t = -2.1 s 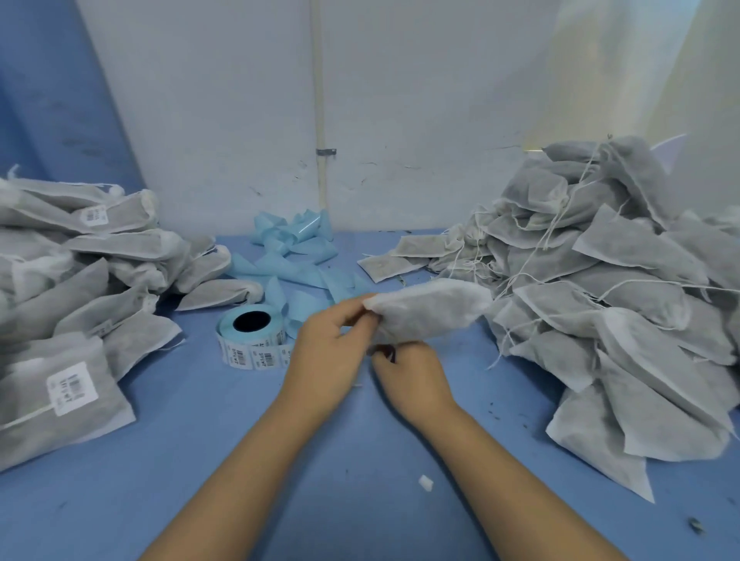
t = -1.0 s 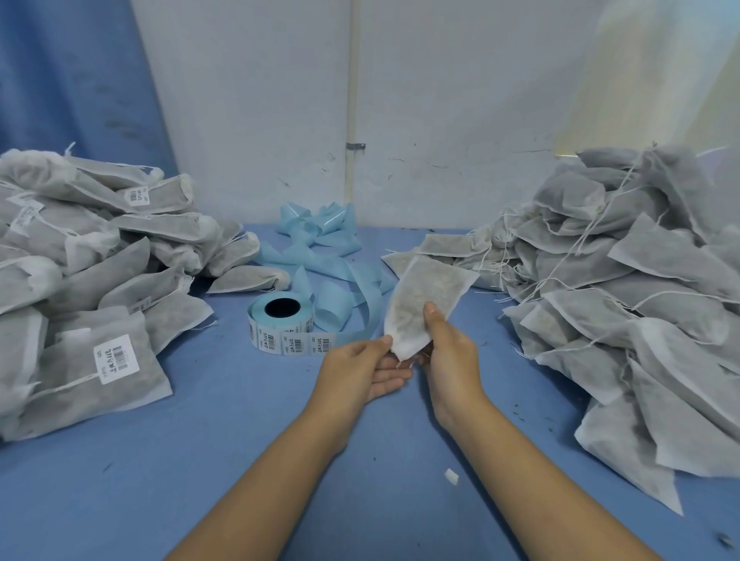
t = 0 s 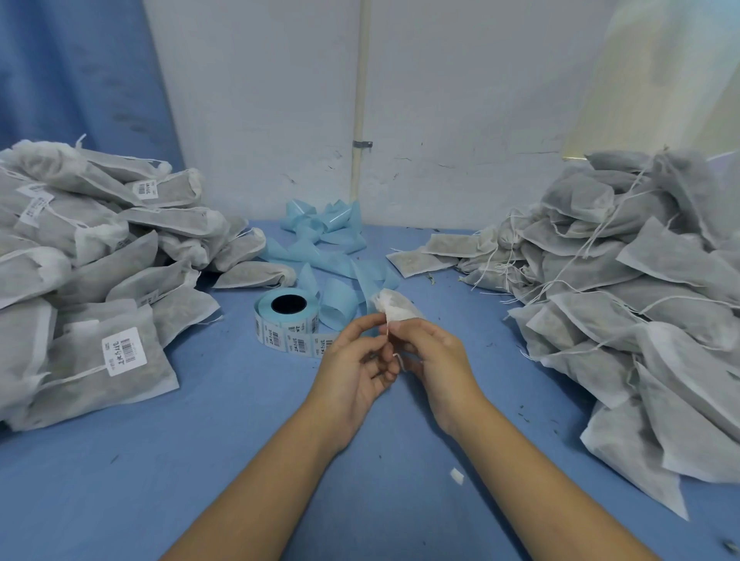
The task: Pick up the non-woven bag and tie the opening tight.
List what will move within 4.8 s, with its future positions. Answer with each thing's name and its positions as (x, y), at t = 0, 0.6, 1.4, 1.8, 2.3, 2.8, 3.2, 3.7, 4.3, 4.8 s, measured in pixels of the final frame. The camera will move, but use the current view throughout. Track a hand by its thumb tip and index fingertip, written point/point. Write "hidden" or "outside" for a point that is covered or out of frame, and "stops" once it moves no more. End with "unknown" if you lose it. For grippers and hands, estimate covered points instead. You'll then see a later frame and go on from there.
white non-woven drawstring bag: (397, 308) (396, 308) (396, 309) (383, 300) (383, 307) (392, 323) (390, 320) (400, 318) (391, 323) (391, 323)
left hand: (389, 341)/(393, 317) (390, 359)/(406, 316) (374, 353)/(369, 361) (387, 331)/(401, 328) (388, 344)/(389, 361) (372, 320)/(380, 332) (374, 325)/(384, 327) (377, 329)/(388, 335) (378, 331)/(388, 334) (363, 363)/(391, 328)
right hand: (387, 328)/(380, 334) (399, 329)/(389, 322) (413, 325)/(416, 340) (411, 333)/(398, 320) (404, 327)/(391, 308) (389, 329)/(388, 321) (378, 340)/(378, 343) (391, 332)/(383, 340) (415, 321)/(412, 322) (422, 318)/(418, 320)

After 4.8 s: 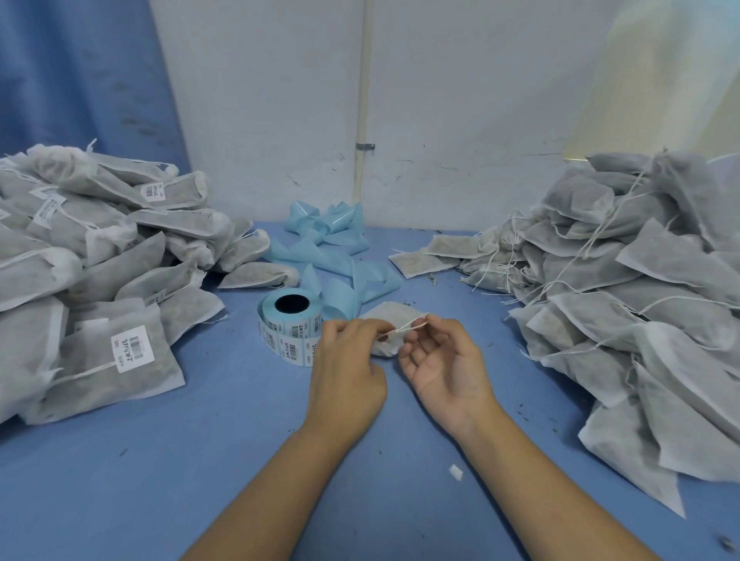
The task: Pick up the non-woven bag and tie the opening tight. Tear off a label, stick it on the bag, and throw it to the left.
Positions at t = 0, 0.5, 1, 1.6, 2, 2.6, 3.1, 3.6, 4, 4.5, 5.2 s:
white non-woven drawstring bag: (392, 323) (390, 318) (373, 319) (367, 319) (353, 310) (333, 298) (319, 317) (355, 353) (355, 354) (355, 354) (340, 336)
blue roll of barcode labels: (291, 318) (291, 318) (291, 318) (291, 318) (291, 318) (291, 318) (289, 320) (288, 321) (281, 322) (280, 323) (265, 315)
left hand: (365, 362)/(392, 327) (374, 326)/(374, 319) (334, 308)/(354, 286) (361, 301)/(326, 277) (353, 297)/(329, 289) (333, 284)/(322, 270) (309, 303)/(304, 288) (351, 346)/(366, 322) (355, 354)/(371, 332) (355, 355)/(369, 333) (342, 326)/(336, 298)
right hand: (422, 318)/(419, 319) (415, 313)/(423, 318) (392, 326)/(400, 326) (381, 327)/(388, 327) (370, 327)/(369, 326) (364, 358)/(359, 327) (364, 335)/(361, 338) (411, 318)/(406, 317) (382, 334)/(380, 304) (383, 324)/(379, 322) (390, 333)/(398, 302)

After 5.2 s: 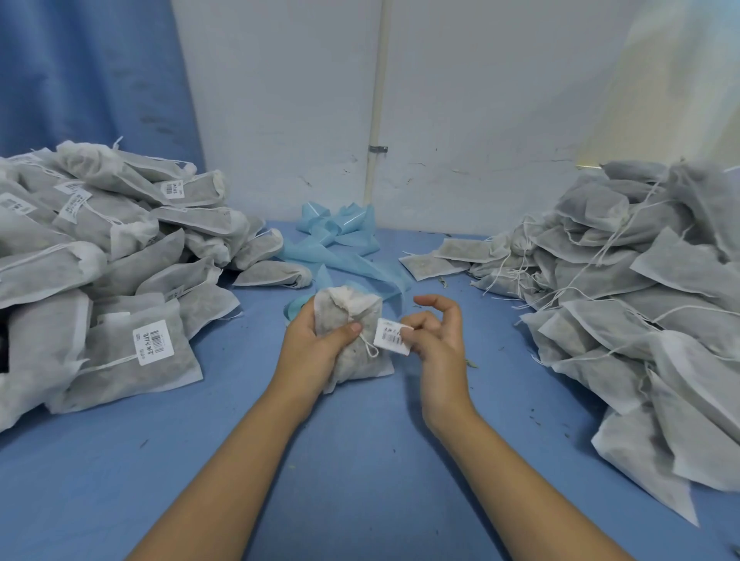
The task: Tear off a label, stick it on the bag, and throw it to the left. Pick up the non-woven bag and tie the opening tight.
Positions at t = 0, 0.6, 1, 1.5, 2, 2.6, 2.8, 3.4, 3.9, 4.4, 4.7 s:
white non-woven drawstring bag: (351, 335) (348, 327) (360, 311) (377, 302) (359, 285) (214, 187) stops
white non-woven drawstring bag: (431, 267) (431, 267) (431, 267) (431, 267) (431, 267) (431, 267) (431, 267) (424, 259) (399, 259) (399, 291) (461, 281)
white barcode label: (392, 337) (368, 353) (383, 332) (385, 318) (365, 300) hidden hidden hidden hidden hidden hidden
left hand: (357, 326)/(352, 298) (358, 321)/(355, 296) (375, 304)/(362, 293) (372, 306)/(387, 330) (352, 288)/(350, 312) (369, 296)/(384, 274) (390, 285)/(406, 270) (375, 251)/(389, 239) (366, 255)/(363, 261) (361, 261)/(367, 265) (381, 343)/(397, 349)
right hand: (404, 334)/(414, 304) (346, 344)/(379, 304) (363, 324)/(371, 324) (392, 301)/(387, 321) (395, 303)/(375, 318) (417, 316)/(404, 307) (431, 296)/(425, 283) (425, 268)/(421, 267) (442, 274)/(427, 258) (402, 315)/(396, 315) (452, 296)/(442, 306)

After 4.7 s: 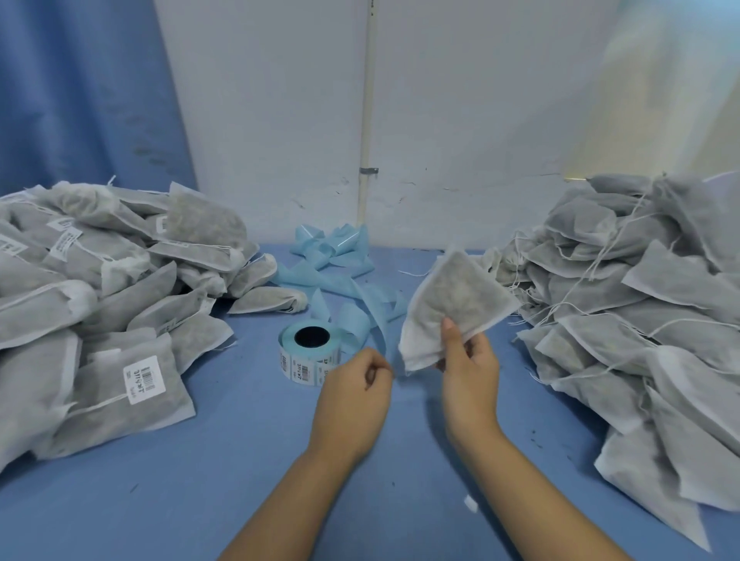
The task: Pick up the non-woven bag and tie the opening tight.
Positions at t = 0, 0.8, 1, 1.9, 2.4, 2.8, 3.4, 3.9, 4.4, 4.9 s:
white non-woven drawstring bag: (453, 305) (425, 339) (416, 347) (426, 333) (422, 332) (413, 334) (399, 330) (409, 359) (412, 356) (408, 349)
left hand: (377, 369)/(393, 375) (399, 358)/(406, 371) (390, 351)/(391, 373) (391, 386)/(415, 350) (382, 356)/(380, 364) (396, 351)/(396, 355) (401, 351)/(421, 326) (406, 359)/(409, 376) (393, 347)/(408, 348) (388, 348)/(398, 355)
right hand: (446, 318)/(436, 329) (424, 349)/(411, 350) (404, 343)/(395, 371) (412, 351)/(409, 344) (412, 345)/(404, 350) (420, 342)/(419, 357) (422, 355)/(404, 325) (416, 346)/(417, 334) (396, 361)/(393, 363) (398, 361)/(394, 362)

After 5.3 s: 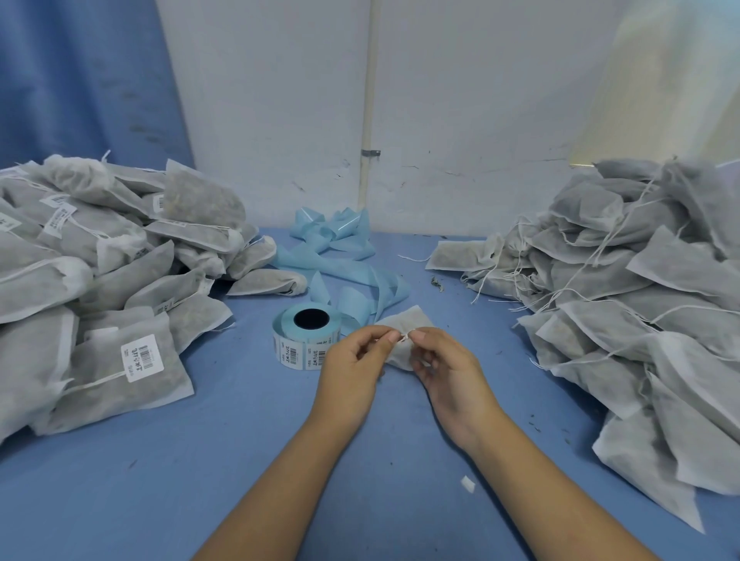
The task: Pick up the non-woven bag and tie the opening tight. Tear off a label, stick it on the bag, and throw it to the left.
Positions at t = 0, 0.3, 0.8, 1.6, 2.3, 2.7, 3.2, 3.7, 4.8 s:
white non-woven drawstring bag: (405, 332) (403, 331) (408, 330) (401, 334) (388, 317) (380, 314) (369, 314) (336, 346) (337, 379)
blue roll of barcode labels: (309, 334) (309, 334) (309, 334) (309, 334) (309, 334) (309, 334) (309, 334) (309, 334) (279, 331)
left hand: (395, 332)/(404, 335) (406, 336)/(414, 334) (390, 337)/(403, 333) (386, 361)/(397, 339) (346, 301)/(348, 302) (335, 292)/(332, 286) (380, 313)/(366, 301) (334, 344)/(334, 332) (320, 360)/(348, 357)
right hand: (408, 337)/(417, 341) (419, 326)/(421, 326) (395, 341)/(393, 346) (432, 317)/(430, 321) (423, 327)/(433, 326) (398, 333)/(412, 333) (390, 333)/(399, 333) (356, 354)/(359, 311) (404, 334)/(398, 334)

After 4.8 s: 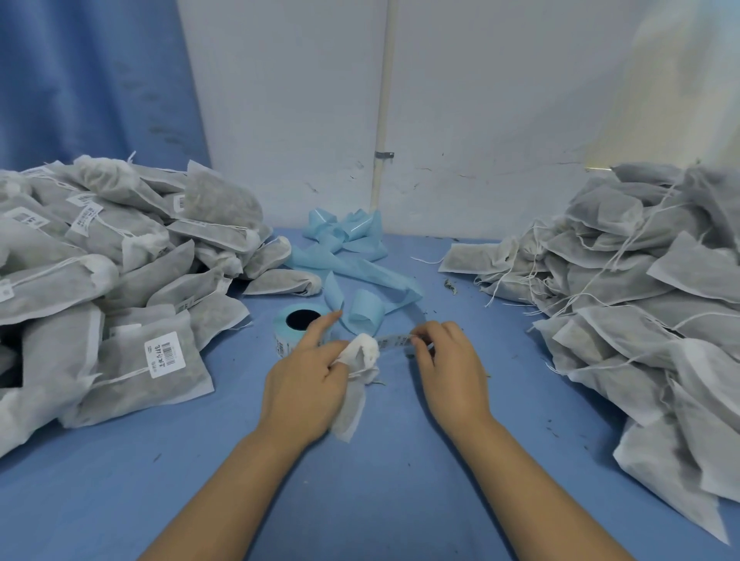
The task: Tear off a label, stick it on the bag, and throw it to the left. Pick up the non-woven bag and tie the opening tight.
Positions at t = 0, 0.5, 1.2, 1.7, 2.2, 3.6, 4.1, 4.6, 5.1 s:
white non-woven drawstring bag: (354, 379) (371, 395) (361, 361) (349, 342) (349, 341) (149, 181) (136, 282) (203, 394) (203, 394)
white non-woven drawstring bag: hidden hidden hidden hidden hidden (511, 288) (511, 288) (519, 279) (469, 279)
white barcode label: hidden hidden (420, 328) (363, 377) (363, 376) (183, 165) (210, 270) (234, 364) (234, 364)
left hand: (337, 360)/(364, 358) (358, 389)/(392, 375) (349, 360)/(357, 309) (356, 349)/(355, 315) (358, 348)/(357, 317) (303, 282)/(258, 242) (365, 311)/(381, 291) (425, 297)/(447, 284) (425, 314)/(447, 300)
right hand: (420, 335)/(414, 336) (393, 352)/(394, 313) (432, 332)/(425, 319) (376, 366)/(374, 314) (348, 364)/(361, 306) (385, 332)/(382, 342) (430, 321)/(426, 308) (489, 288)/(501, 271) (478, 290)/(471, 283)

